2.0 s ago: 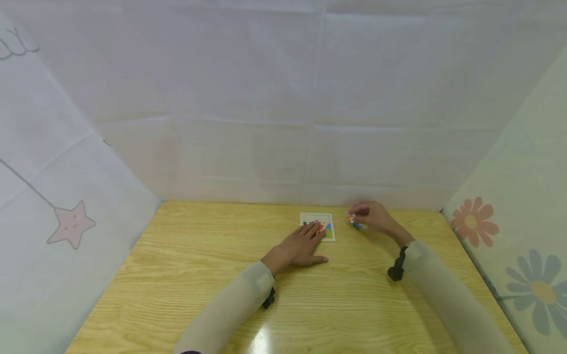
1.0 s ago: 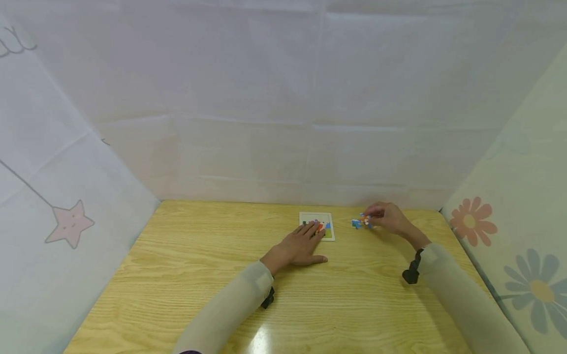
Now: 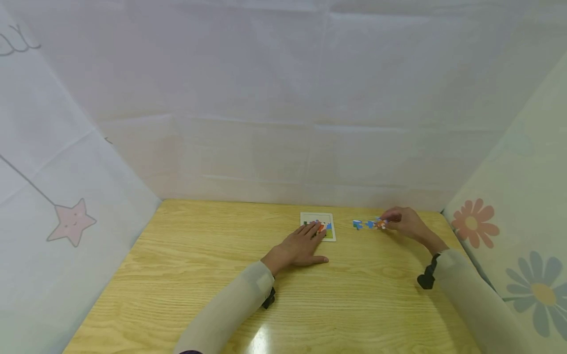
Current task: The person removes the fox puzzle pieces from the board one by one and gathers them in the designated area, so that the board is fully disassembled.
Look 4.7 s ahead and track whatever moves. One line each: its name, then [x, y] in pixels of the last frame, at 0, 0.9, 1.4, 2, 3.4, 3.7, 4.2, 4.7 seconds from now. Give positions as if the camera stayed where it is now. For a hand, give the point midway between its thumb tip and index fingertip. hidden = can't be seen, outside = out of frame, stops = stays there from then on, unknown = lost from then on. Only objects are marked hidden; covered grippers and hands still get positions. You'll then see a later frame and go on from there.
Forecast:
right hand: [375, 222] [382, 227] [381, 227] [379, 225] [341, 221] [334, 222] [323, 221] [313, 223]

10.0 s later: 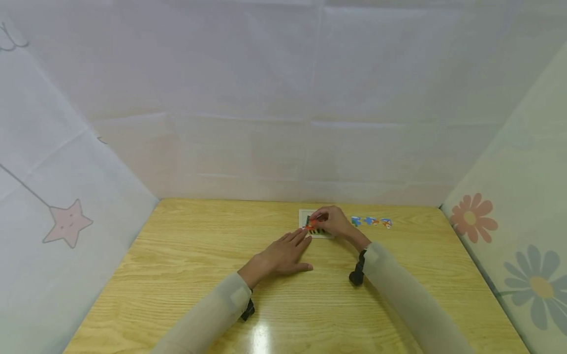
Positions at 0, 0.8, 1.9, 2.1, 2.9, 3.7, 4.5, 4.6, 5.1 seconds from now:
dark green and orange fox-tail puzzle piece: [312, 223] [322, 222] [339, 226] [343, 226] [356, 228] [359, 230] [360, 232] stops
right hand: [304, 222] [315, 222] [332, 225] [335, 225] [348, 229] [353, 231] [354, 232] [354, 232] [344, 226]

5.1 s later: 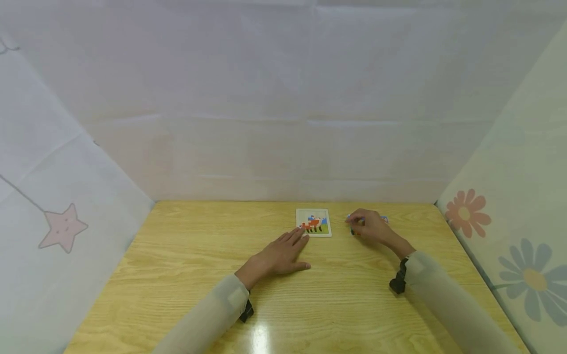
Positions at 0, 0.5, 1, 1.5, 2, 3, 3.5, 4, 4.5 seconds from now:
right hand: [341, 224] [331, 221] [319, 219] [314, 218] [310, 219] stops

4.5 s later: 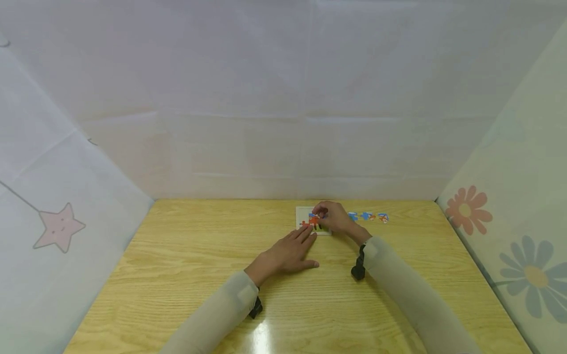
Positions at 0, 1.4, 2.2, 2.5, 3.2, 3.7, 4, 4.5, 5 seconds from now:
blue and orange fox-body puzzle piece: [314, 217] [314, 217] [321, 215] [325, 214] [336, 217] [343, 219] [347, 220] [354, 221] [362, 223]
right hand: [307, 218] [306, 217] [315, 213] [319, 213] [328, 215] [335, 217] [340, 219] [348, 220] [356, 222]

